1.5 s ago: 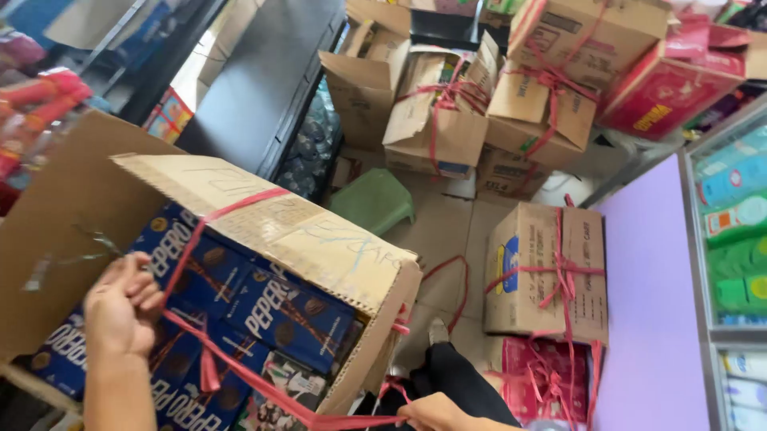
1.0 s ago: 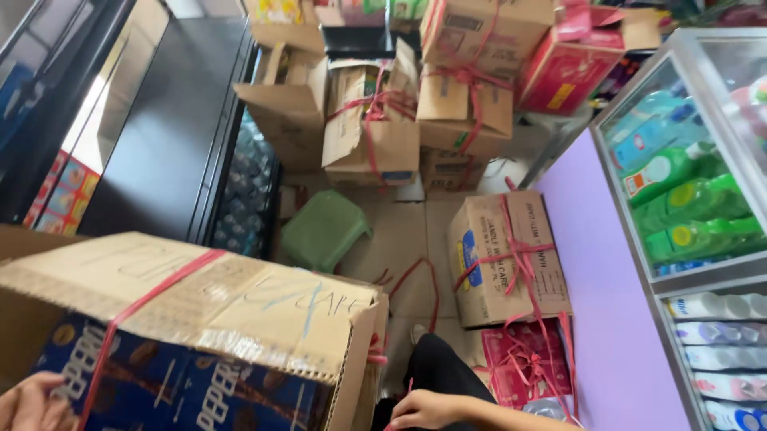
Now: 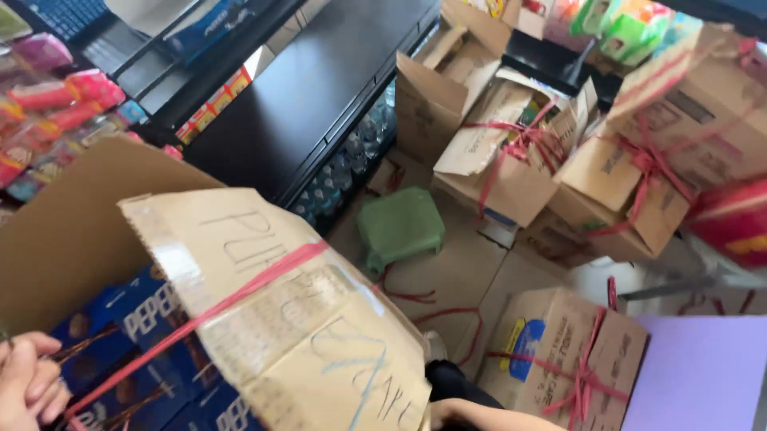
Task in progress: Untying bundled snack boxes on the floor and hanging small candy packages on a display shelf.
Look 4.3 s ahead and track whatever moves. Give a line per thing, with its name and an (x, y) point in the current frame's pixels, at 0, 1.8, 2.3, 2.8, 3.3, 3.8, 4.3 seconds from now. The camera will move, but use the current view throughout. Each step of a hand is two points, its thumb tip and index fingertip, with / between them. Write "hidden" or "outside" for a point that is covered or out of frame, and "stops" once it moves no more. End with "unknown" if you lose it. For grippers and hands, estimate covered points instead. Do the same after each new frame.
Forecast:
pink plastic twine: (180, 333) (275, 307) (420, 307) (241, 328) (192, 381) (182, 335) (161, 351)
thin green twine: hidden hidden hidden (58, 339) (132, 233) (123, 209) (67, 210)
right hand: (417, 428)/(406, 423) (420, 261)/(423, 247) (428, 247)/(428, 246) (455, 302)/(456, 289) outside/(376, 424) unknown

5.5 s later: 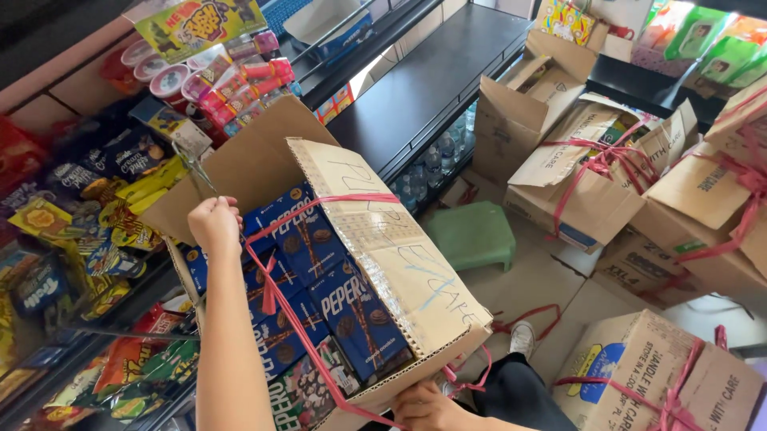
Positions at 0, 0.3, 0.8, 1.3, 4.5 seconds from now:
pink plastic twine: (271, 285) (284, 305) (275, 299) (258, 287) (407, 303)
thin green twine: (200, 177) (254, 177) (251, 171) (237, 177) hidden
left hand: (219, 194)/(234, 200) (246, 200)/(250, 206) (248, 200)/(249, 203) (237, 210)/(240, 210) unknown
right hand: outside/(407, 425) (424, 424)/(436, 423) (494, 371)/(497, 373) (476, 311)/(481, 298) (314, 280)/(313, 288)

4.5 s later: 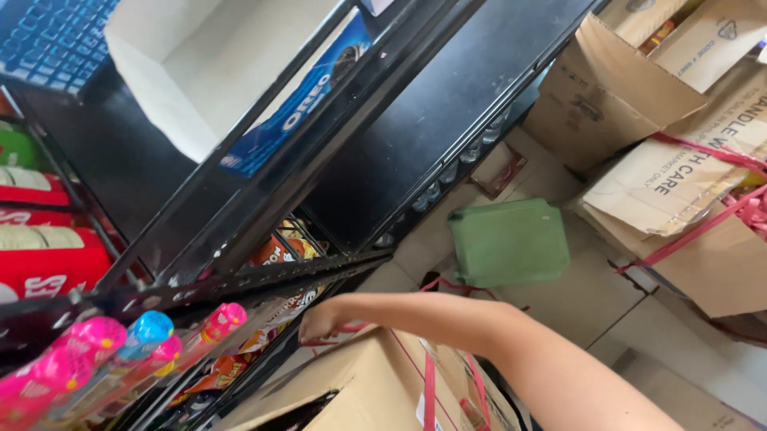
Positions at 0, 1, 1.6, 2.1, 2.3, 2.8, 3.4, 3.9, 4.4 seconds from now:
pink plastic twine: (425, 371) (348, 326) outside outside outside outside outside hidden hidden
cardboard box of Pepero snacks: (360, 395) (360, 395) outside outside outside outside outside outside outside
right hand: (303, 344)/(304, 351) (242, 344)/(253, 348) (152, 373)/(148, 360) outside/(61, 428) outside/(78, 407) (97, 415)/(87, 399) outside unknown

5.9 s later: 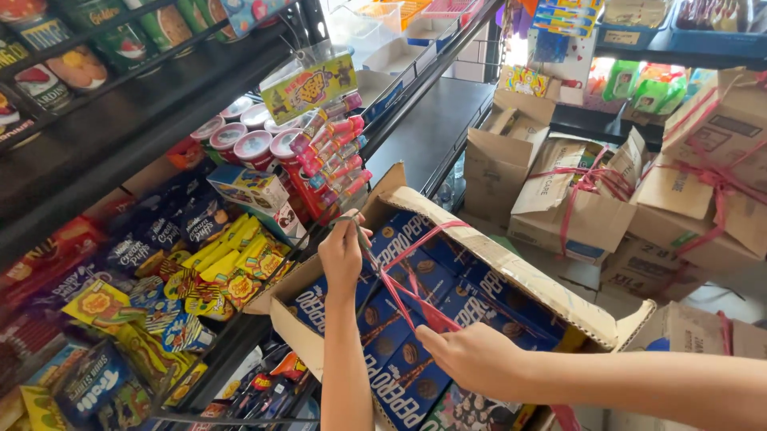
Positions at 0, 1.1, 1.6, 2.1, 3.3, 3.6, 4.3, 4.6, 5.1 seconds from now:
pink plastic twine: (407, 293) (399, 288) (407, 295) (407, 310) (409, 294) (409, 291) (459, 315) (452, 313) (448, 312)
thin green twine: (363, 245) hidden (406, 240) (405, 260) hidden hidden hidden hidden (340, 361)
left hand: (351, 221)/(360, 217) (403, 221)/(407, 233) (414, 247)/(421, 256) (420, 245)/(425, 262) (427, 279)/(427, 288) (427, 272)/(421, 277) (406, 230)/(399, 211) (417, 335)/(398, 340) (390, 300)/(397, 313)
right hand: (438, 359)/(424, 330) (448, 355)/(427, 332) (440, 356)/(435, 342) (430, 346)/(434, 346) (410, 309)/(423, 313) (413, 292)/(411, 281) (407, 284)/(408, 278) (406, 288)/(410, 280) (399, 290)/(409, 283)

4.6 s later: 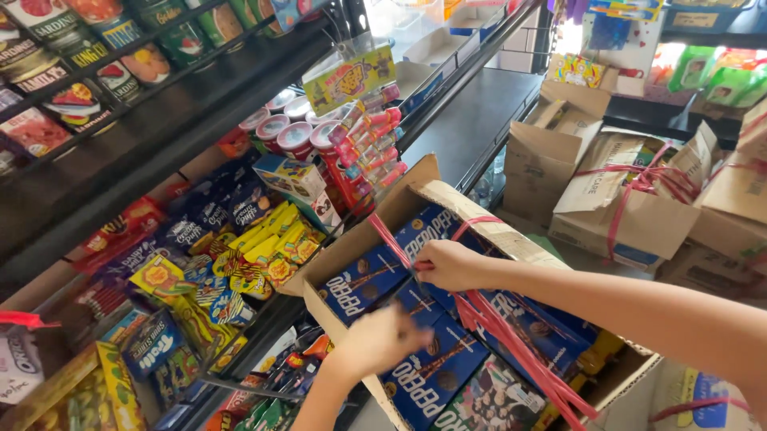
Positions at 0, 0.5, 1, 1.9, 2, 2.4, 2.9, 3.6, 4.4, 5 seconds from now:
pink plastic twine: (465, 305) (461, 304) (433, 266) (434, 307) (440, 311) (459, 297) (475, 281) (438, 294) (433, 289) (431, 290)
left hand: (427, 324)/(409, 328) (403, 290)/(410, 303) (395, 289)/(405, 286) (417, 285)/(411, 276) (423, 286)/(409, 278) (419, 287)/(404, 282) (422, 286)/(410, 281) (424, 284)/(410, 280) stops
right hand: (419, 279)/(424, 272) (412, 281)/(423, 274) (483, 257)/(478, 266) (470, 375)/(470, 364) (483, 386)/(477, 369) outside (753, 71)/(739, 79) (442, 259)/(428, 260) (432, 278)/(432, 266) (429, 281)/(406, 253)

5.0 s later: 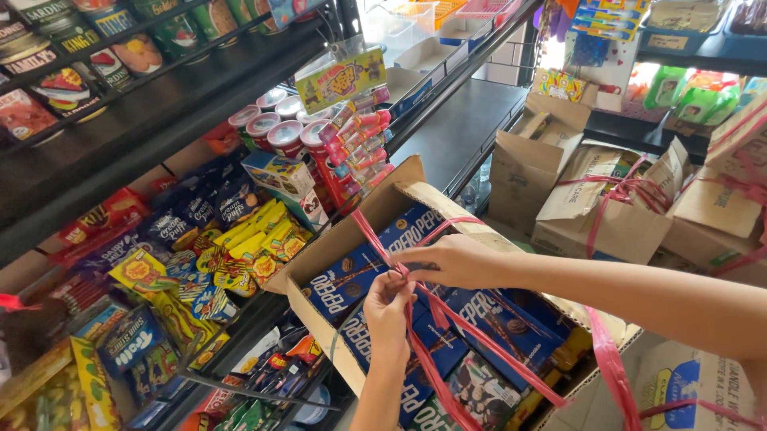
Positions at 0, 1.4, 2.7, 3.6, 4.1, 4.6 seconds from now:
pink plastic twine: (417, 290) (418, 302) (432, 302) (432, 306) (429, 299) (428, 298)
thin green twine: (337, 339) (337, 340) (424, 293) (437, 296) stops
right hand: (415, 281)/(393, 252) (411, 280)/(410, 270) (410, 254)/(415, 265) (388, 267)/(409, 260) (396, 258)/(404, 271) (386, 243)/(379, 235)

